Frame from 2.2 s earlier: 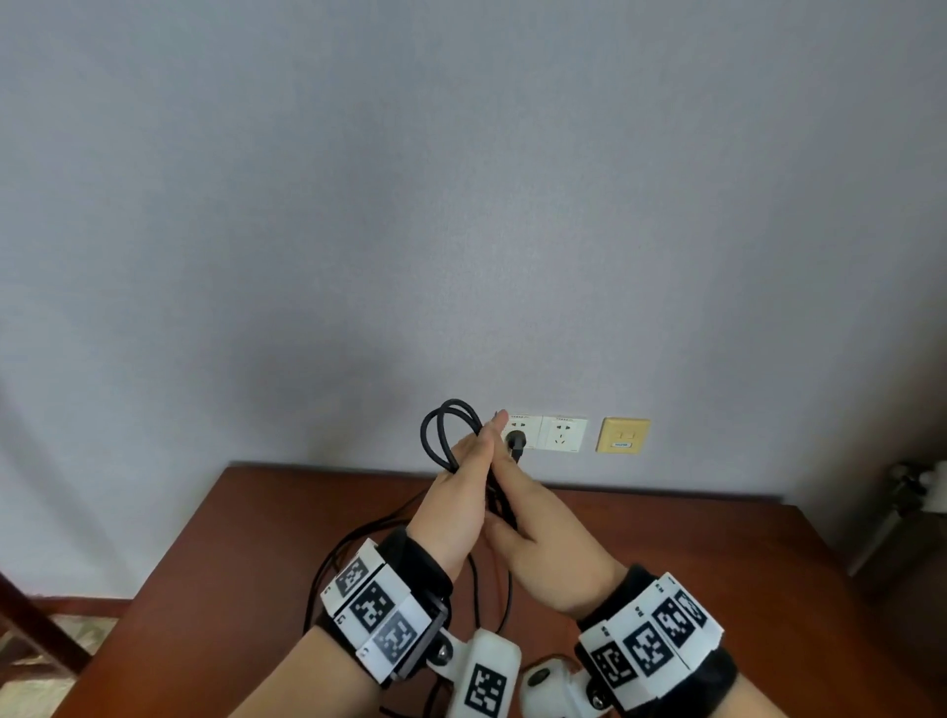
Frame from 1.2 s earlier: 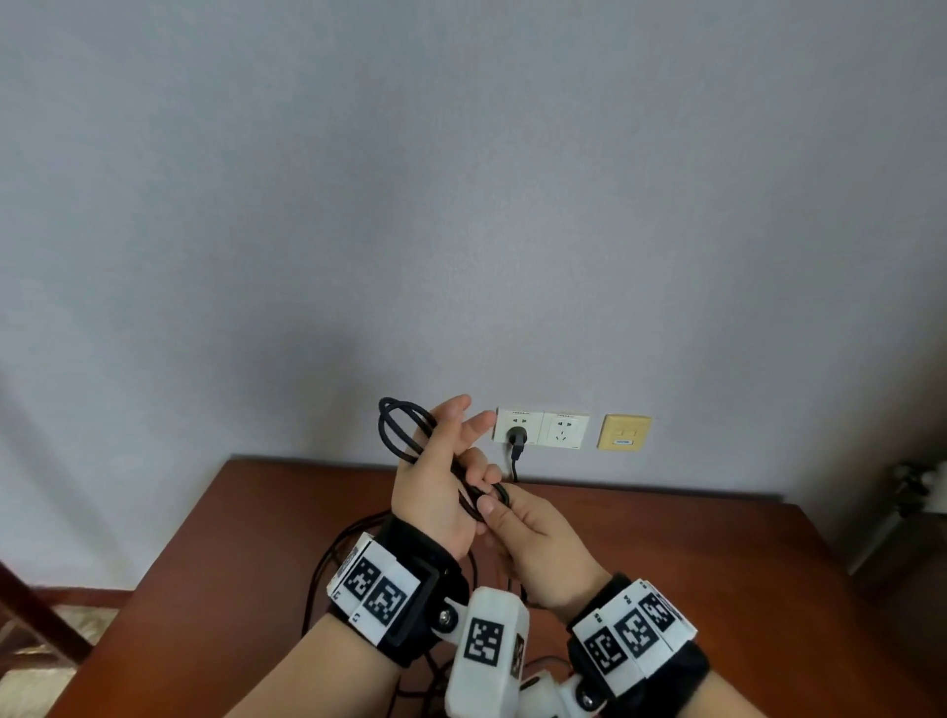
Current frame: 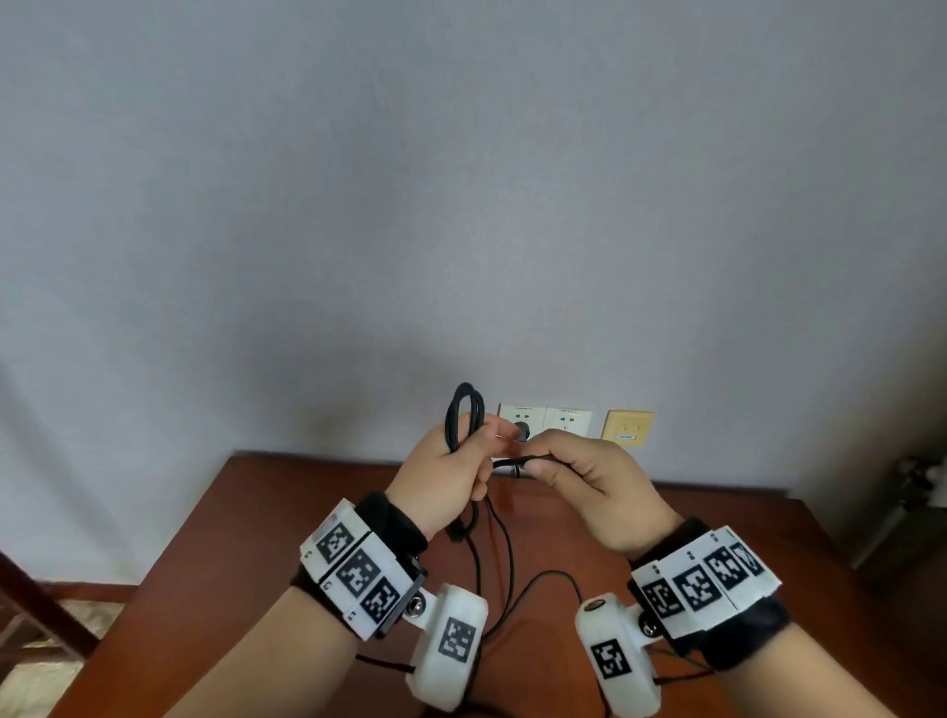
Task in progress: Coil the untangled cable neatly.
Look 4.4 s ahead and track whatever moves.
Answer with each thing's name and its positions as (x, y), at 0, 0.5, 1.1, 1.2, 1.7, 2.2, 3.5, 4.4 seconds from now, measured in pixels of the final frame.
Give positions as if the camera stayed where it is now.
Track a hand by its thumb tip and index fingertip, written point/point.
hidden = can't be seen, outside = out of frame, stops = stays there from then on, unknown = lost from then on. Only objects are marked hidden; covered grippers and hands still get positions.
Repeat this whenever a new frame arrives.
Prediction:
black cable: (468, 432) (498, 483) (472, 456) (478, 461) (492, 462) (487, 477) (496, 491) (504, 515)
left hand: (492, 423)/(520, 435) (545, 455)/(547, 498) (495, 410)/(524, 399) (512, 425)/(530, 401) (493, 402)/(529, 444) (528, 432)/(554, 436) (525, 424)/(547, 491) (538, 462)/(542, 495)
right hand: (530, 461)/(516, 472) (516, 426)/(544, 435) (519, 462)/(508, 480) (513, 463)/(510, 493) (503, 473)/(510, 505) (488, 493)/(495, 526) (514, 479)/(536, 460) (538, 425)/(519, 461)

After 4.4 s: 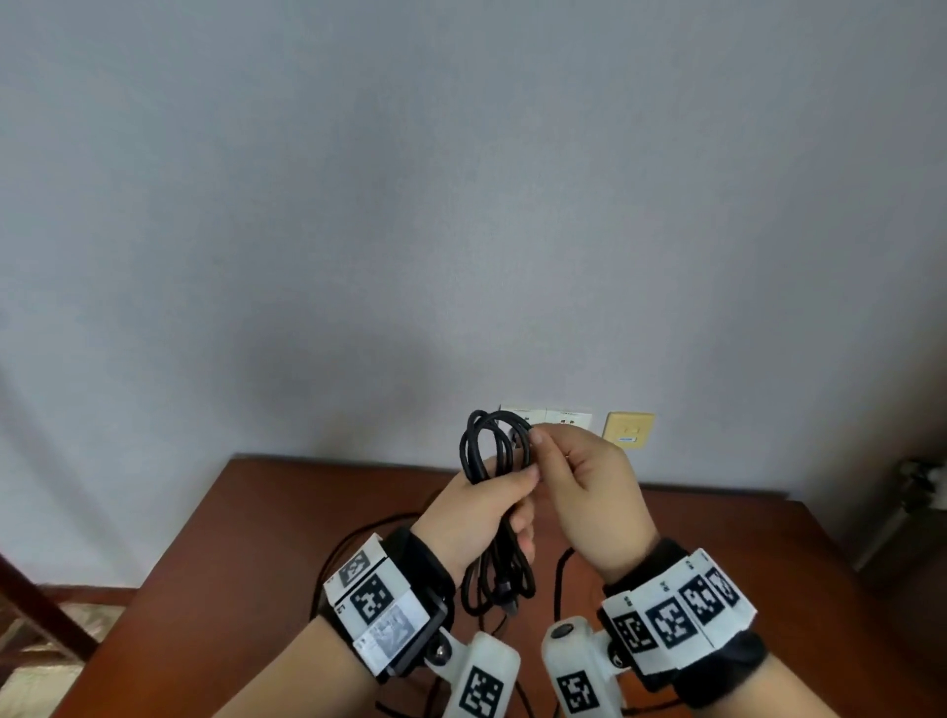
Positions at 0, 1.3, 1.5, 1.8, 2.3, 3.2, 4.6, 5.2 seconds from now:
black cable: (503, 518) (466, 455) (434, 433) (382, 401) (486, 493) (452, 491) (451, 447) (390, 394)
left hand: (538, 465)/(541, 498) (478, 429)/(486, 428) (449, 412)/(433, 407) (412, 430)/(417, 412) (512, 469)/(538, 479) (494, 416)/(490, 428) (453, 399)/(474, 382) (430, 384)/(442, 380)
right hand: (537, 428)/(518, 464) (506, 522)/(468, 500) (503, 517)/(487, 537) (548, 511)/(543, 519) (502, 468)/(542, 473) (569, 455)/(557, 476) (533, 481)/(541, 515) (564, 496)/(553, 508)

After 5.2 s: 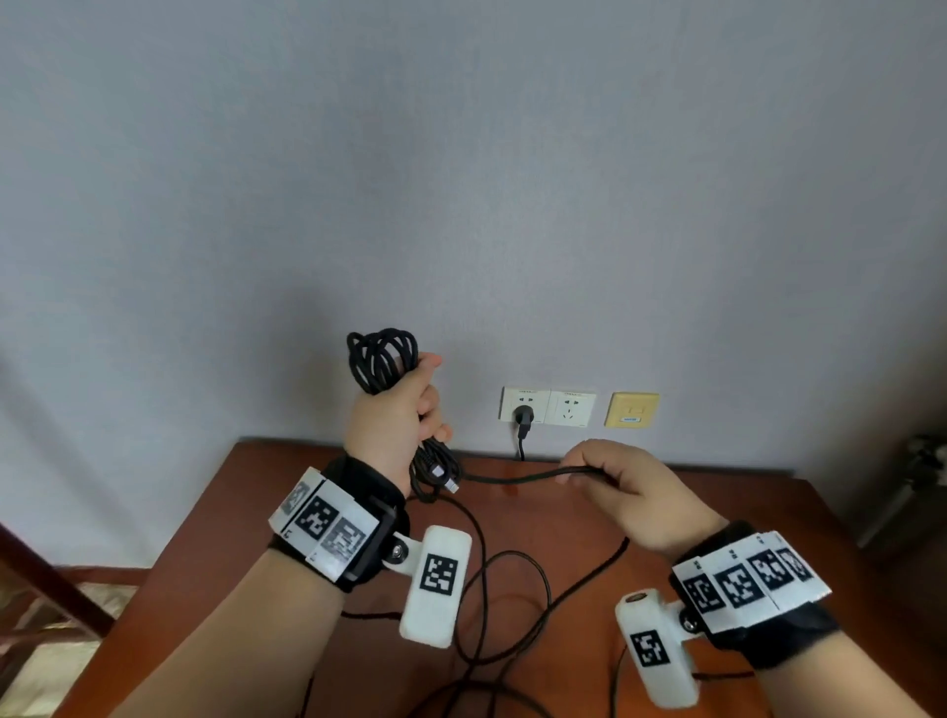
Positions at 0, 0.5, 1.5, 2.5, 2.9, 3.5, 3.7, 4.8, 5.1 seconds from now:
black cable: (391, 373) (477, 419) (518, 549) (497, 476) (492, 474) (423, 438) (416, 428) (497, 447) (478, 473)
left hand: (431, 363)/(444, 359) (519, 412)/(530, 442) (574, 521)/(559, 523) (533, 433)/(543, 422) (516, 418)/(534, 428) (427, 377)/(440, 379) (422, 371)/(435, 375) (556, 476)/(555, 472) (511, 425)/(527, 411)
right hand: (568, 475)/(557, 486) (530, 442)/(532, 448) (506, 431)/(552, 425) (519, 461)/(522, 477) (508, 459)/(513, 481) (547, 481)/(572, 504) (567, 467)/(556, 481) (531, 445)/(558, 434) (567, 428)/(569, 433)

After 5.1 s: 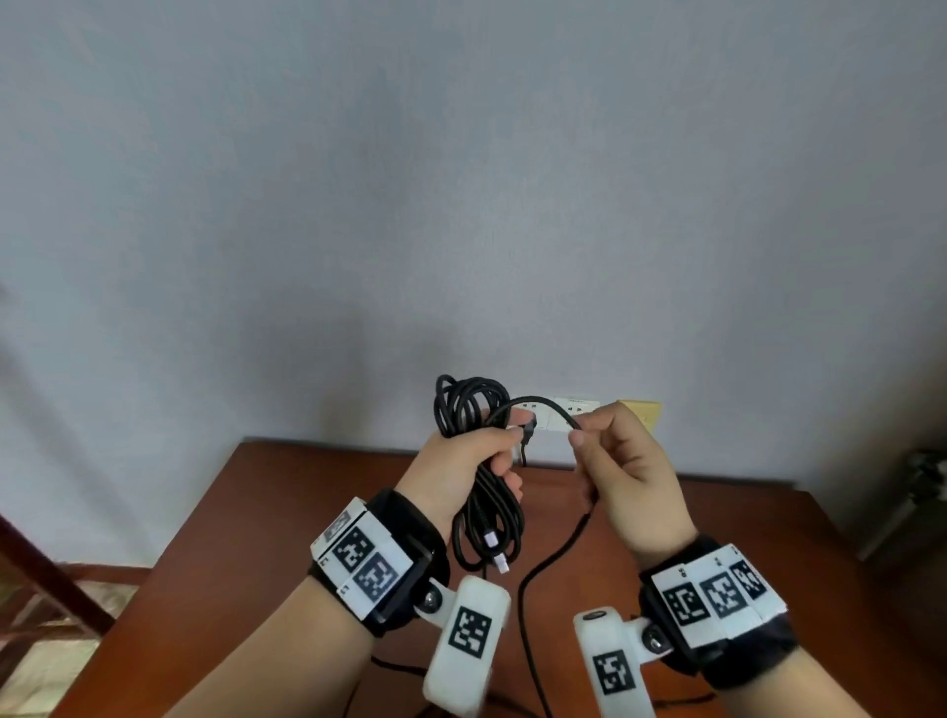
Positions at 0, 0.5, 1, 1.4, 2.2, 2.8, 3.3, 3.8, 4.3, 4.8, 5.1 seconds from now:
black cable: (485, 477) (507, 479) (507, 459) (476, 415) (415, 412) (496, 486) (503, 514) (498, 467) (514, 483) (449, 429) (448, 429)
left hand: (518, 429)/(534, 416) (534, 434)/(550, 419) (532, 405)/(540, 405) (497, 361)/(496, 340) (427, 383)/(414, 355) (539, 440)/(551, 463) (553, 483)/(554, 488) (514, 418)/(534, 405) (554, 437)/(560, 441) (462, 360)/(442, 407) (461, 364)/(447, 405)
right hand: (574, 433)/(576, 439) (553, 461)/(510, 409) (537, 448)/(527, 394) (554, 436)/(487, 491) (527, 502)/(539, 521) (528, 457)/(555, 447) (538, 456)/(553, 436) (559, 440)/(551, 457) (538, 485)/(540, 510) (559, 485)/(579, 506) (575, 479)/(559, 483)

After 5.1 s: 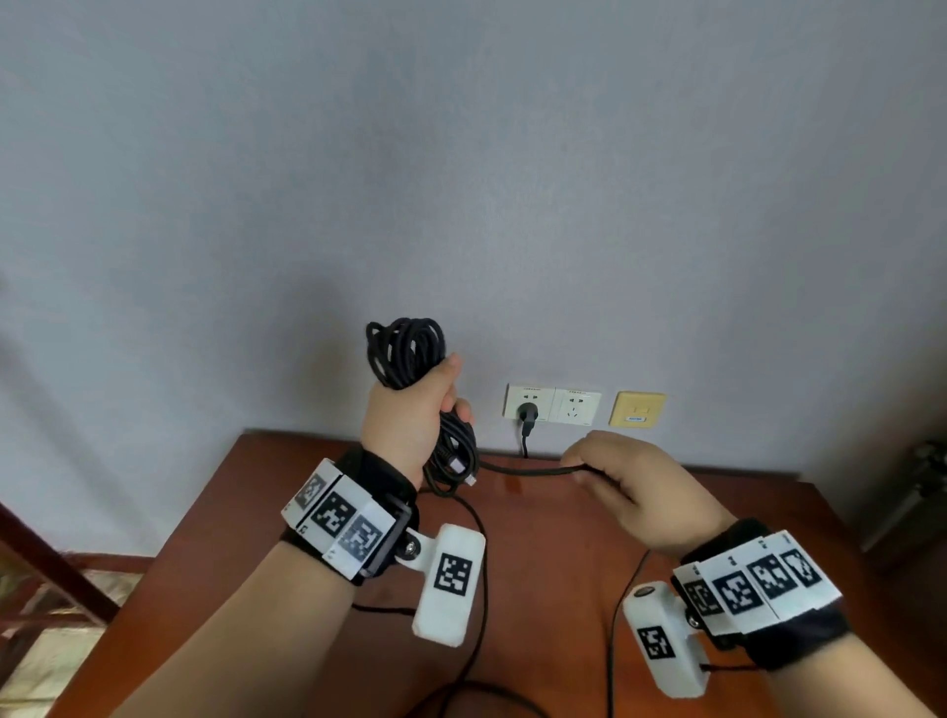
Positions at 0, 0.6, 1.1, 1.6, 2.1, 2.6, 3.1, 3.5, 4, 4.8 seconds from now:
black cable: (445, 422) (517, 454) (471, 447) (499, 457) (502, 470) (458, 440) (460, 464) (507, 489) (497, 489) (503, 476)
left hand: (458, 356)/(443, 397) (589, 457)/(583, 471) (497, 397)/(495, 410) (548, 424)/(545, 416) (538, 419)/(536, 433) (475, 379)/(459, 405) (489, 408)/(472, 432) (547, 452)/(549, 467) (543, 450)/(526, 465) (536, 438)/(542, 424)
right hand: (575, 472)/(558, 476) (532, 457)/(568, 438) (611, 418)/(590, 423) (549, 476)/(520, 490) (536, 495)/(515, 516) (548, 470)/(566, 493) (580, 458)/(567, 461) (529, 458)/(554, 439) (549, 433)/(570, 437) (540, 458)/(513, 465)

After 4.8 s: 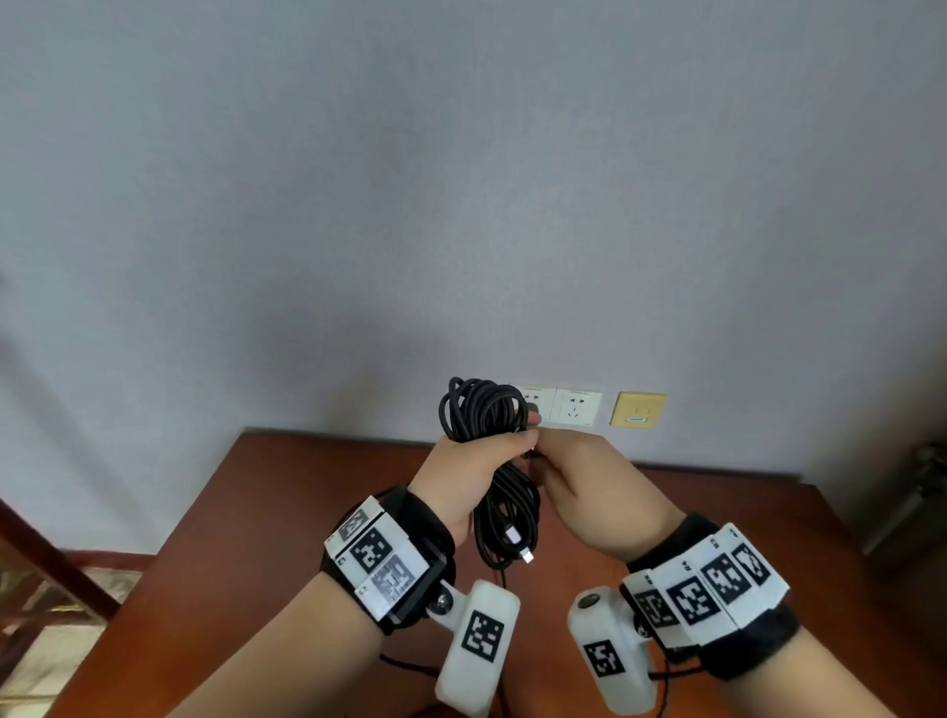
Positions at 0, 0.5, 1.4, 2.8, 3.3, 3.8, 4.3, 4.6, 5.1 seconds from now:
black cable: (503, 477) (496, 467) (456, 439) (498, 464) (516, 478) (440, 416) (468, 449) (509, 481) (494, 476)
left hand: (537, 438)/(543, 424) (537, 412)/(542, 422) (485, 388)/(481, 401) (532, 425)/(543, 406) (559, 430)/(563, 419) (447, 358)/(447, 375) (497, 397)/(491, 411) (561, 415)/(554, 444) (536, 429)/(518, 454)
right hand: (540, 458)/(514, 466) (524, 453)/(528, 485) (558, 446)/(538, 452) (537, 459)/(504, 434) (532, 470)/(516, 483) (558, 487)/(569, 500) (555, 462)/(538, 461) (536, 461)/(574, 428) (563, 414)/(566, 416)

